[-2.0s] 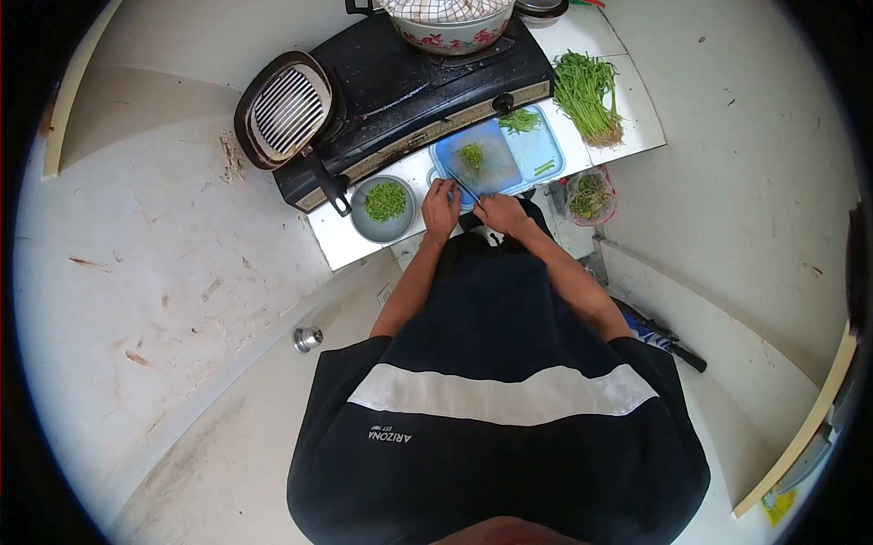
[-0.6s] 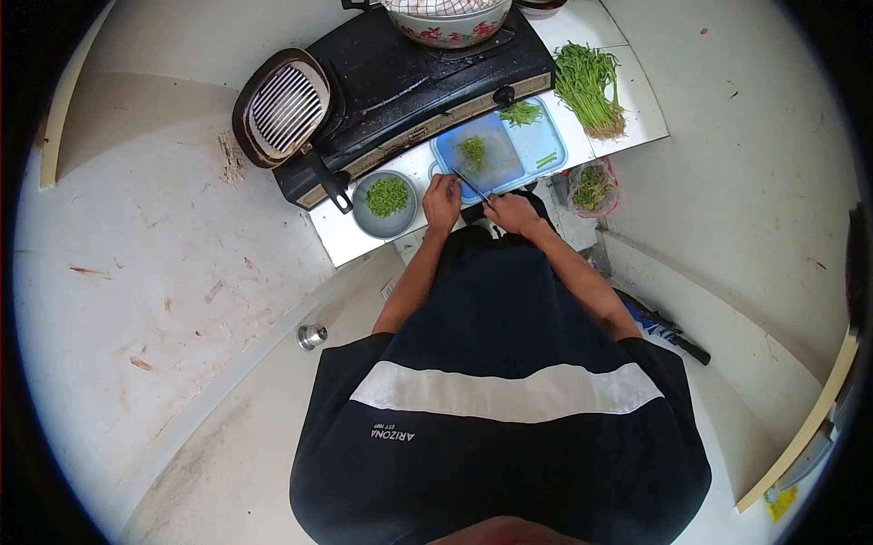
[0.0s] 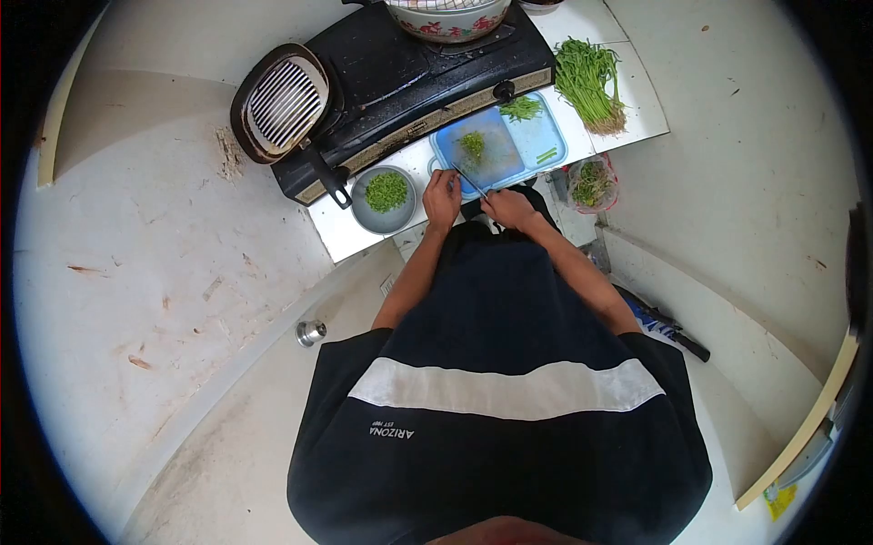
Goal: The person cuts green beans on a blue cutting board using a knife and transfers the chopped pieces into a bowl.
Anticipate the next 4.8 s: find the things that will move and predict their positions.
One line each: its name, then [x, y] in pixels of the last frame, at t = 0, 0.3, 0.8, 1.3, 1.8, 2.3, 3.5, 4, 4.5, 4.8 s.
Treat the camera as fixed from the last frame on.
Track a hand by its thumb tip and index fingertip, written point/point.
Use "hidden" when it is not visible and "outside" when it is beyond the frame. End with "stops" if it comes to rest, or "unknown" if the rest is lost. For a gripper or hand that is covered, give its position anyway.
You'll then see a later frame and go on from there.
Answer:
kitchen knife: [473, 185] [476, 185] [480, 186] [477, 191] [491, 163] [505, 157] [490, 149] [530, 151] [576, 161] [585, 175]
left hand: [457, 177]/[456, 176] [456, 177]/[456, 175] [456, 180]/[456, 177] [456, 184]/[455, 181] [461, 182]/[457, 170] [490, 179]/[492, 149] [476, 185]/[456, 161] [493, 164]/[486, 144] [544, 154]/[550, 144] [548, 157]/[554, 145]
right hand: [481, 201]/[494, 202] [481, 201]/[494, 202] [486, 202]/[498, 199] [483, 206]/[497, 204] [498, 174]/[515, 170] [522, 170]/[534, 160] [509, 150]/[516, 142] [550, 162]/[560, 165] [585, 179]/[589, 188] [588, 189]/[590, 199]

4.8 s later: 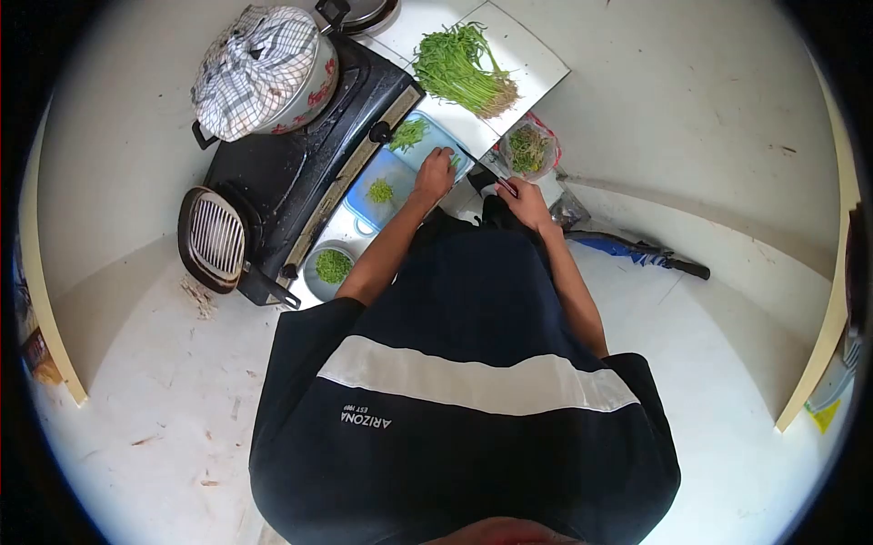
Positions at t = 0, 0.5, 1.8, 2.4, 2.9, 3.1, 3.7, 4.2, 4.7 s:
kitchen knife: [488, 173] [486, 159] [419, 178] [410, 200] [410, 197] [410, 199] [410, 211] [411, 210] [405, 203]
small bunch of short green stalks: [454, 162] [455, 164] [386, 214] stops
left hand: [451, 168]/[452, 154] [453, 170]/[451, 157] [396, 220]/[381, 208] [388, 226]/[375, 217] stops
right hand: [496, 187]/[506, 192] [497, 177]/[508, 181] [435, 181]/[447, 175] [426, 199]/[436, 190] [429, 199]/[439, 189] [428, 202]/[439, 194] [424, 221]/[432, 212] [424, 219]/[430, 212] [422, 207]/[427, 200]

